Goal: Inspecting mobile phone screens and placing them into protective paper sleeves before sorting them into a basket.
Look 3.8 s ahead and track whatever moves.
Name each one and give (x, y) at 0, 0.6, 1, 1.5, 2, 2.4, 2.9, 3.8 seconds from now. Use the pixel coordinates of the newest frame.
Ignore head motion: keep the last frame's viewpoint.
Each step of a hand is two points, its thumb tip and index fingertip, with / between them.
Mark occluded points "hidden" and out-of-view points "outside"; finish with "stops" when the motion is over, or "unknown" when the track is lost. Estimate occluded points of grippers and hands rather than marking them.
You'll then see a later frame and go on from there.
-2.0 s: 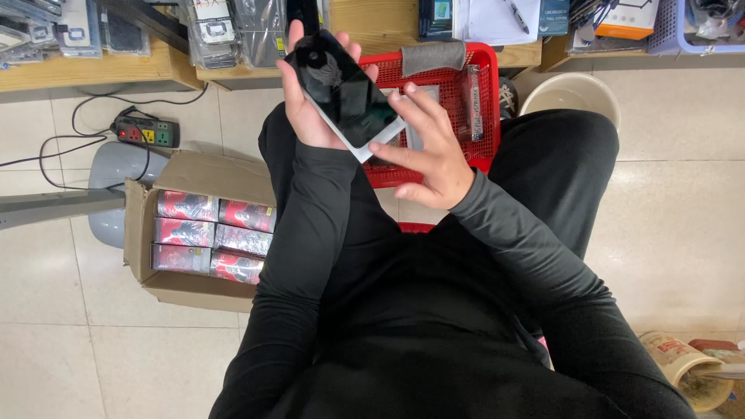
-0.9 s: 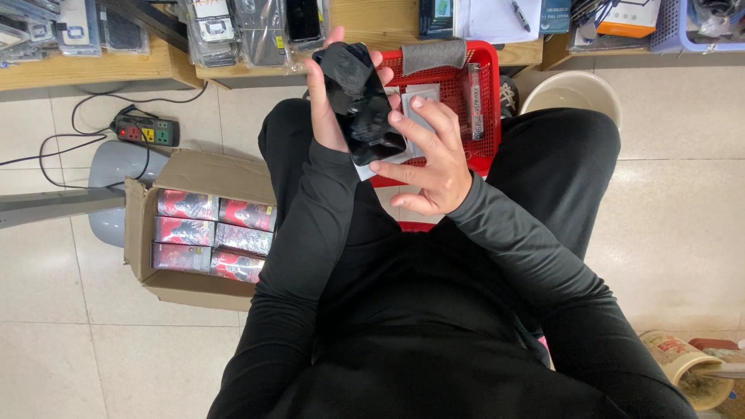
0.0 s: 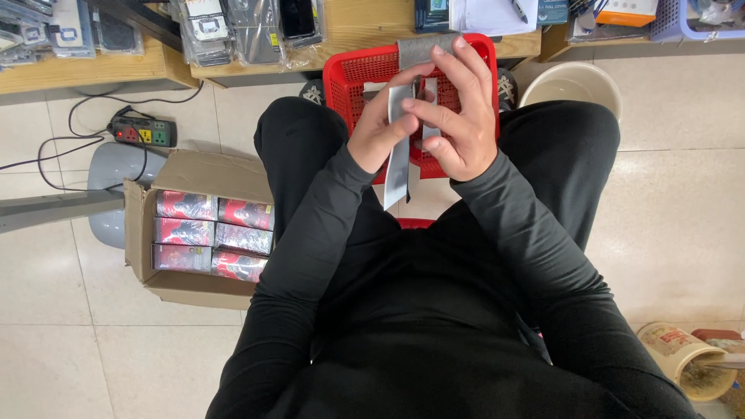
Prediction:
black glass screen protector: (416, 116) (415, 114) (453, 108) stops
white paper sleeve: (398, 145) (399, 114) (390, 116) (384, 104) (390, 105) stops
left hand: (417, 118)/(432, 67) (438, 125)/(411, 52) (386, 88)/(392, 48) (378, 75)/(382, 67) (386, 78)/(389, 72) (389, 79)/(390, 71) (386, 78)/(389, 71) (396, 81)/(408, 72)
right hand: (429, 143)/(402, 101) (421, 105)/(416, 59) (501, 61)/(443, 43) (507, 70)/(435, 65) (501, 58)/(434, 61) (503, 57)/(436, 60) (500, 58)/(431, 66) (500, 59)/(428, 68)

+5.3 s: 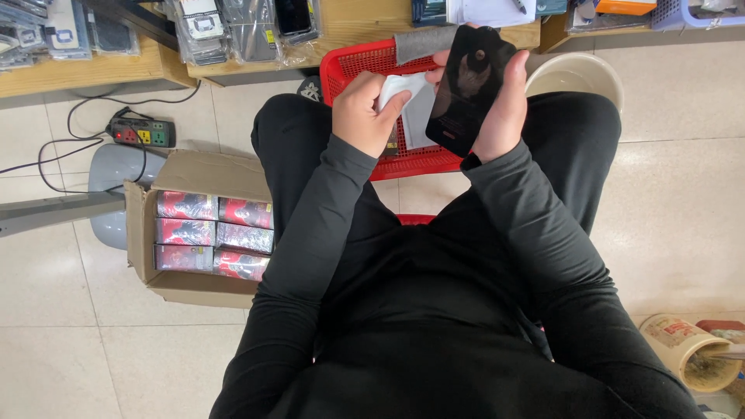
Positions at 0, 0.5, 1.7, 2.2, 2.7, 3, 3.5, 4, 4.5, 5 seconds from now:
black glass screen protector: (470, 91) (464, 101) (477, 89) (480, 90) (492, 75) (490, 61) (488, 63) (470, 75) (465, 83) (468, 83)
white paper sleeve: (402, 93) (402, 105) (413, 99) (411, 110) (406, 124) (409, 118) (419, 105) (417, 108) (419, 115) (431, 120)
left hand: (410, 94)/(394, 90) (416, 102)/(406, 102) (415, 108)/(410, 101) (415, 106)/(409, 101) (411, 93)/(405, 93) (413, 97)/(408, 98) (418, 100)/(416, 99) (425, 107)/(423, 104) (431, 113)/(427, 106) (429, 109)/(429, 107)
right hand: (524, 57)/(457, 32) (503, 70)/(449, 37) (521, 47)/(464, 25) (524, 40)/(462, 33) (559, 27)/(498, 14) (560, 33)/(522, 27) (549, 34)/(522, 31) (529, 31)/(521, 38) (473, 52)/(505, 38) (471, 40)/(508, 33)

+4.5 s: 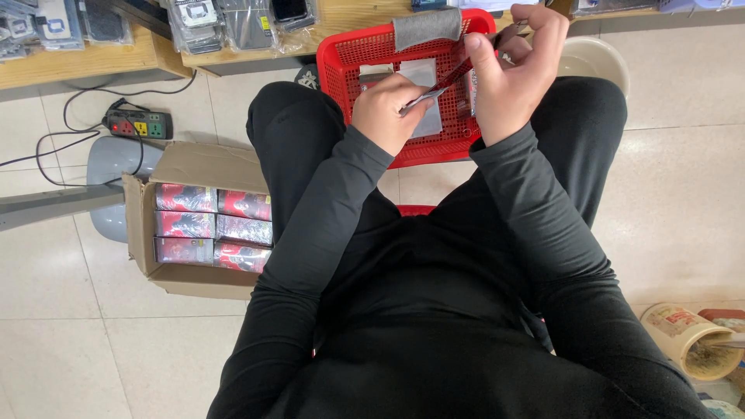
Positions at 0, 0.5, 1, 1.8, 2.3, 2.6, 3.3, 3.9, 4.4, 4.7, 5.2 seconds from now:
black glass screen protector: (466, 68) (469, 68) (449, 61) hidden hidden hidden hidden hidden hidden hidden hidden
white paper sleeve: (419, 102) (433, 107) (418, 120) (405, 112) (410, 112) (409, 117) (385, 81) (434, 109) (374, 86) (381, 100) (379, 100)
left hand: (431, 99)/(428, 93) (429, 96)/(430, 93) (412, 82)/(414, 82) (383, 63)/(389, 63) (424, 92)/(422, 77) (421, 93)/(418, 78) (347, 39)/(366, 57) (426, 93)/(426, 98) (329, 29)/(343, 20) (343, 42)/(349, 33) (359, 41)/(370, 41)
right hand: (474, 34)/(509, 19) (472, 21)/(511, 14) (470, 37)/(476, 2) (416, 85)/(420, 62) (426, 77)/(428, 59) (422, 81)/(423, 67) (384, 139)/(383, 148) (455, 43)/(464, 79) (401, 88)/(401, 100) (398, 103)/(396, 109) (395, 109)/(395, 115)

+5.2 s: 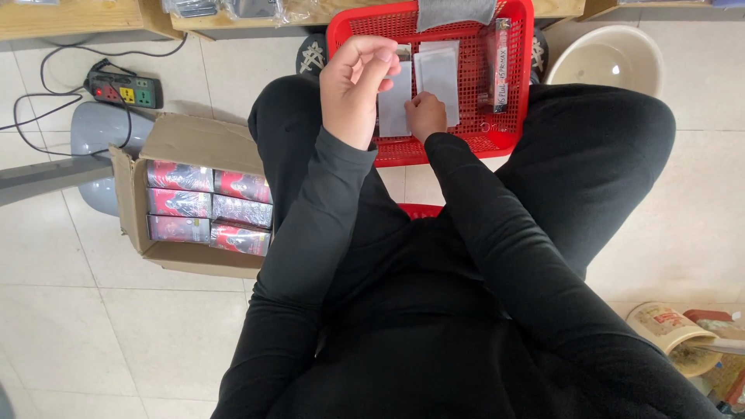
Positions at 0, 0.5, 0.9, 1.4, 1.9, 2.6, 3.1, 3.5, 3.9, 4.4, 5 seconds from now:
white paper sleeve: (396, 100) (393, 99) (389, 117) stops
white paper sleeve: (439, 81) (439, 81) (439, 81) (436, 83) (438, 95) (439, 94) (439, 248) (482, 274) (428, 220) (434, 226) (490, 250)
black glass screen protector: hidden hidden hidden hidden hidden hidden hidden (431, 51) (409, 32) (400, 18) (489, 98)
left hand: (385, 52)/(397, 50) (386, 57)/(397, 53) (387, 60)/(398, 58) (384, 60)/(395, 59) (384, 63)/(396, 62) (382, 45)/(380, 12) (353, 64)/(461, 80) (379, 83)/(470, 99) (350, 58)/(452, 81) (354, 77)/(442, 64) (432, 115)/(492, 138)
right hand: (409, 101)/(409, 107) (398, 111)/(408, 94) (397, 107)/(405, 85) (415, 93)/(434, 76) (427, 114)/(461, 88) (442, 77)/(433, 64) (405, 164)/(409, 184) (412, 161)/(412, 162) (412, 174)/(406, 162) (415, 165)/(405, 148) (531, 121)/(480, 58)

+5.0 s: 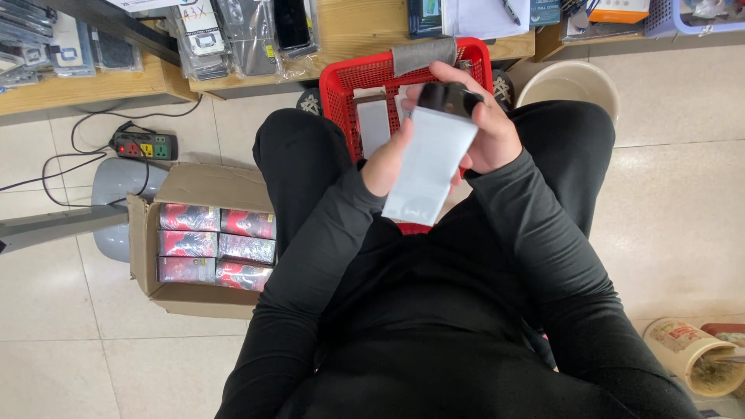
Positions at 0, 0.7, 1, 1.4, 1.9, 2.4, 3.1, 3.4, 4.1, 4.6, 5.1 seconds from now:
white paper sleeve: (428, 165) (439, 187) (420, 207) (410, 213) (399, 195) (366, 175) (391, 202) (381, 192) (395, 204) (354, 185) (395, 199)
black glass screen protector: (447, 100) (531, 70) (453, 125) (420, 149) (401, 130) (348, 106) (402, 140) (383, 121) (404, 139) (355, 105) (408, 137)
left hand: (404, 119)/(458, 138) (438, 147)/(485, 161) (413, 120)/(450, 119) (396, 105)/(455, 132) (374, 96)/(406, 85) (308, 73)/(369, 62) (382, 108)/(414, 96) (355, 89)/(405, 88) (382, 104)/(422, 100) (313, 78)/(373, 70) (389, 115)/(394, 91)
right hand: (477, 109)/(435, 69) (616, 27)/(567, 11) (514, 62)/(459, 59) (460, 97)/(423, 73) (420, 135)/(404, 86) (369, 223)/(338, 184) (431, 135)/(414, 77) (398, 181)/(379, 121) (427, 137)/(411, 77) (368, 216)/(336, 172) (407, 155)/(388, 101)

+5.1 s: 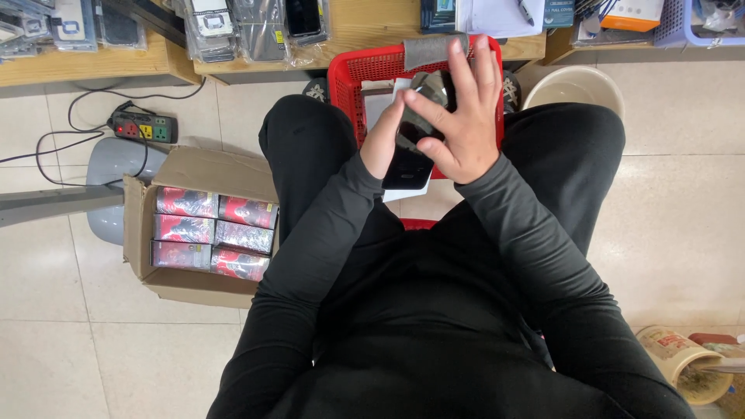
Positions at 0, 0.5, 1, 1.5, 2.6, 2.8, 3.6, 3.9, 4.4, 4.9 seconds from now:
white paper sleeve: (403, 193) (403, 194) (413, 189) (401, 174) (380, 141) (373, 140) (374, 141) (372, 146) (388, 132) (412, 115)
black glass screen protector: (419, 132) (417, 132) (417, 121) (388, 104) (354, 83) (346, 83) (374, 92) (371, 92) (406, 115) (427, 119)
left hand: (402, 108)/(408, 84) (394, 96)/(439, 91) (386, 92)/(418, 81) (352, 76)/(382, 59) (302, 68)/(318, 31) (293, 64)/(313, 30) (332, 66)/(344, 31) (329, 61)/(344, 27) (399, 88)/(403, 44) (446, 122)/(423, 53)
right hand: (422, 148)/(407, 92) (441, 126)/(438, 65) (456, 112)/(450, 55) (440, 120)/(415, 78) (405, 179)/(377, 133) (415, 164)/(390, 116) (402, 198)/(373, 150) (407, 198)/(377, 152) (421, 163)/(392, 121) (447, 113)/(446, 59)

